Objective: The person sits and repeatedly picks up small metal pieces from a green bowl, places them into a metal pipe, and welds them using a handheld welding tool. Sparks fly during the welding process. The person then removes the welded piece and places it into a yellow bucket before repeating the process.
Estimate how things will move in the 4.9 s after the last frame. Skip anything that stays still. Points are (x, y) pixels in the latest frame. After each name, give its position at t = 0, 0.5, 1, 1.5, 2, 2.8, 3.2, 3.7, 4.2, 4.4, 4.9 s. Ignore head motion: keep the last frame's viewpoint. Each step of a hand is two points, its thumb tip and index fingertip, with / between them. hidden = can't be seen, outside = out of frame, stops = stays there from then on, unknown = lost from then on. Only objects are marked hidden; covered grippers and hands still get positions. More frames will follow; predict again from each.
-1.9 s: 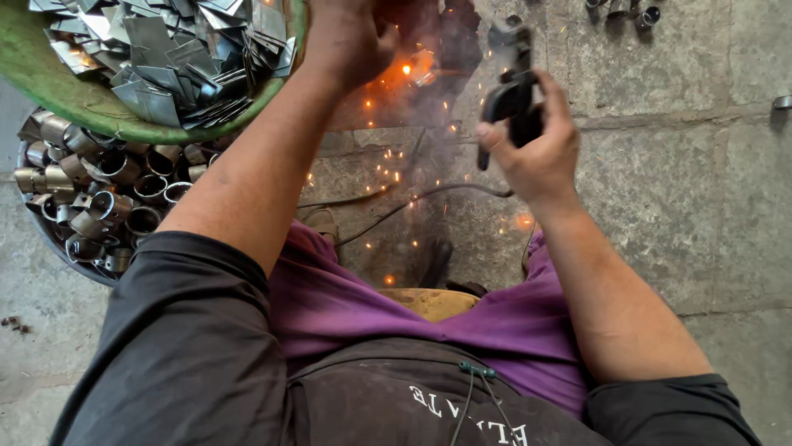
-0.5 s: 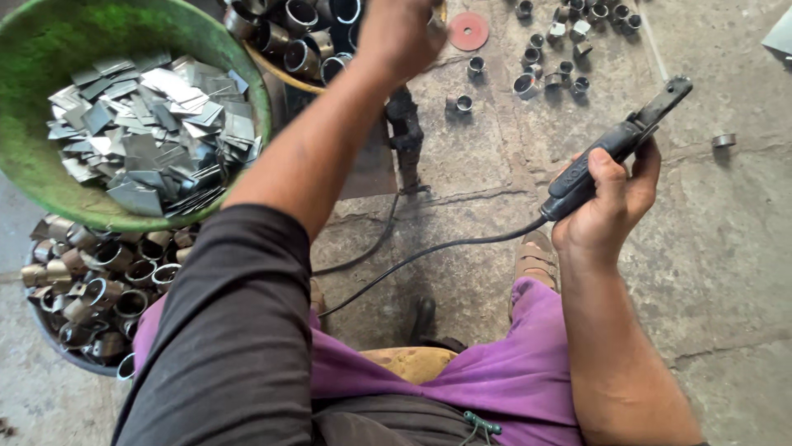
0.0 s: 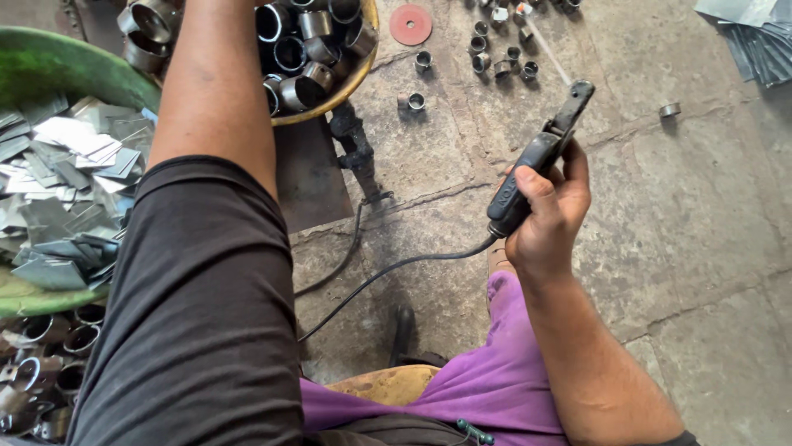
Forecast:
black welding electrode holder: (536, 161) (532, 169) (480, 176) (445, 193) (431, 203) (426, 210) (421, 209) (413, 210) (403, 220) (401, 220) (395, 223)
short metal pipe piece: hidden hidden (298, 199) (280, 233) stops
small square metal plate: hidden hidden hidden hidden hidden hidden hidden (238, 177) (304, 194) stops
right hand: (526, 170)/(550, 131) (520, 177)/(543, 136) (460, 194)/(486, 146) (416, 221)/(447, 166) (403, 232)/(433, 174) (398, 237)/(427, 182) (398, 240)/(425, 184) (386, 240)/(414, 186) (381, 261)/(407, 195) (377, 262)/(402, 197) (375, 265)/(397, 199)

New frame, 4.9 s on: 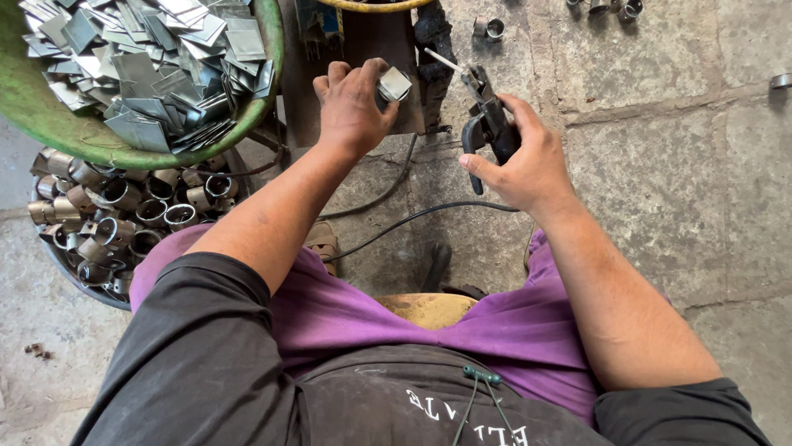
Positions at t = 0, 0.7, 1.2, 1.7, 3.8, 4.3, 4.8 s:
black welding electrode holder: (493, 121) (481, 131) (475, 140) (474, 141) (450, 146) (446, 148) (548, 102)
left hand: (393, 105)/(384, 67) (394, 107)/(386, 96) stops
right hand: (464, 159)/(499, 98) (456, 169)/(485, 107) (452, 176)/(477, 118) (452, 175)/(477, 121) (430, 183)/(454, 125) (424, 182)/(447, 127) (526, 107)/(557, 70)

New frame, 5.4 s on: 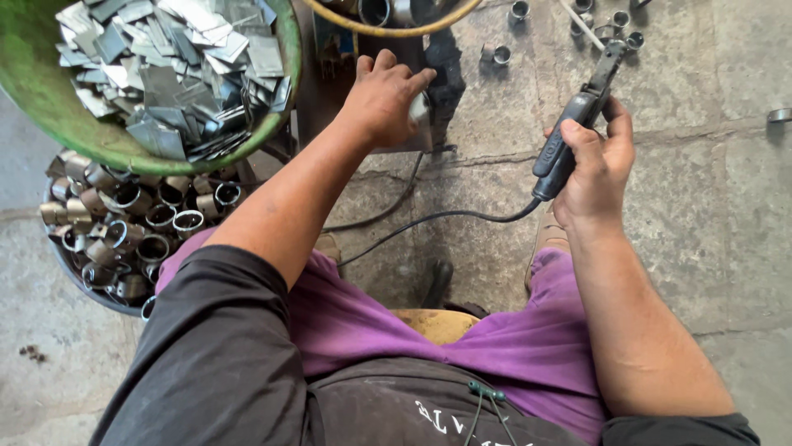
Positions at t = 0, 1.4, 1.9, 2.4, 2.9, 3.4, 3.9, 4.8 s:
black welding electrode holder: (575, 124) (661, 95) (649, 98) (651, 93) (611, 102) (518, 137) (508, 134) (507, 147)
short metal pipe piece: hidden hidden hidden hidden (468, 29) (406, 110) (413, 120) (403, 118)
right hand: (573, 123)/(594, 93) (666, 94)/(674, 73) (655, 94)/(665, 74) (654, 92)/(664, 69) (607, 95)/(623, 75) (494, 147)/(526, 117) (478, 152)/(518, 113) (480, 165)/(517, 124)

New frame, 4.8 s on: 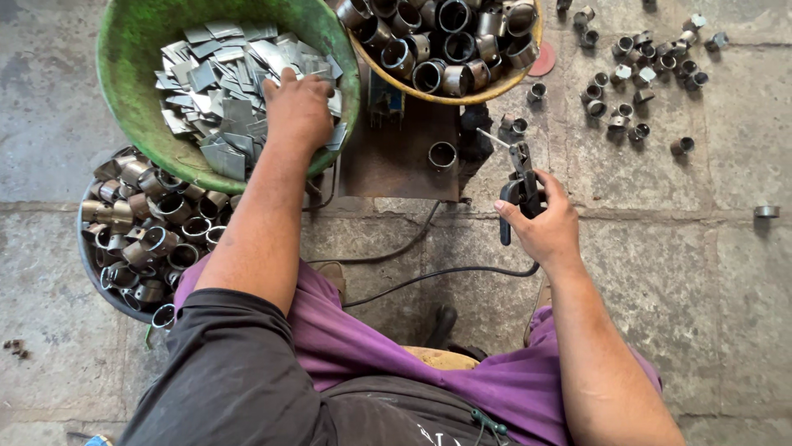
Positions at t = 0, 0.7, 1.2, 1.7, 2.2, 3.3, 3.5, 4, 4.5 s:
black welding electrode holder: (522, 192) (513, 198) (515, 198) (510, 198) (498, 207) (490, 208) (488, 209) (502, 190) (454, 216)
left hand: (316, 113)/(328, 97) (433, 168)/(427, 144) (429, 173)/(423, 139) (428, 173)/(426, 129) (429, 172)/(428, 138) (431, 174)/(421, 154) (427, 176)/(420, 148) (424, 150)/(428, 130) (392, 102)/(392, 81)
right hand: (498, 204)/(532, 175) (487, 214)/(519, 182) (487, 215)/(522, 183) (484, 216)/(518, 184) (470, 225)/(502, 190) (464, 229)/(492, 193) (464, 227)/(493, 193) (493, 198)/(514, 172) (449, 230)/(461, 204)

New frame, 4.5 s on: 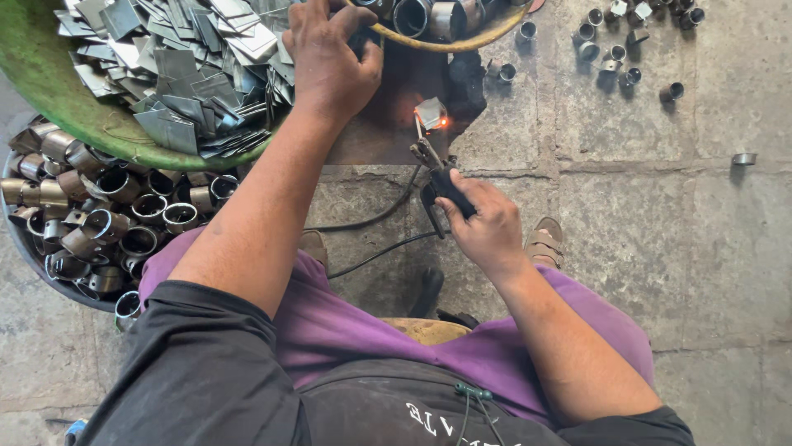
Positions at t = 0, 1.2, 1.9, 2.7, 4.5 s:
black welding electrode holder: (445, 186) (596, 151) (607, 164) (621, 162) (610, 152)
short metal pipe piece: (431, 116) (431, 116) (431, 111) (423, 81) hidden
small square metal plate: (431, 111) (431, 111) (428, 107) (419, 77) hidden
left hand: (370, 49)/(369, 21) (411, 115)/(428, 61) (418, 129)/(434, 72) (417, 106)/(431, 20) unknown
right hand: (439, 201)/(453, 172) (620, 139)/(592, 137) (649, 148)/(614, 149) (660, 150)/(627, 148) (640, 137)/(623, 132)

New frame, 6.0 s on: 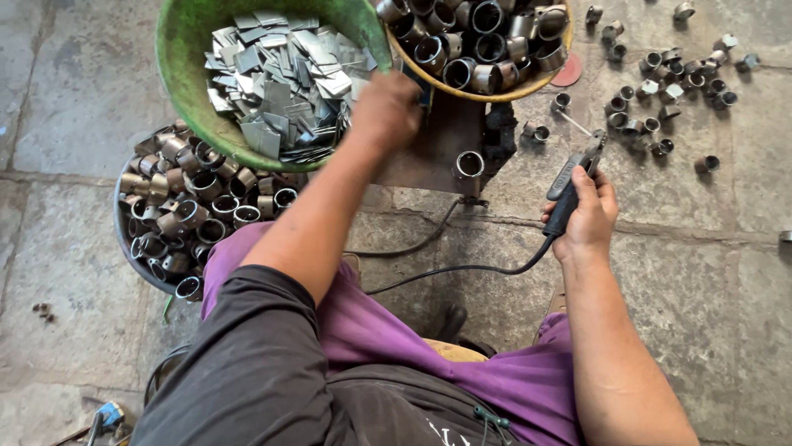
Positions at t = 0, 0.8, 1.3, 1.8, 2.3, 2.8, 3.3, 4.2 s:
black welding electrode holder: (569, 188) (565, 184) (561, 185) (557, 189) (550, 196) (538, 199) (517, 211) (508, 215)
small square metal plate: hidden hidden hidden (349, 104) (463, 167) stops
left hand: (411, 116)/(414, 98) (365, 137)/(381, 117) (339, 119)/(355, 104) (329, 112)/(354, 91) (456, 184)/(465, 155) (454, 184)/(456, 146) (454, 182)/(455, 138) (456, 178)/(454, 168)
right hand: (579, 168)/(582, 168) (570, 170)/(575, 168) (563, 172)/(571, 169) (562, 174)/(569, 171) (547, 187)/(559, 181) (521, 202)/(548, 186) (490, 233)/(531, 195) (484, 236)/(516, 207)

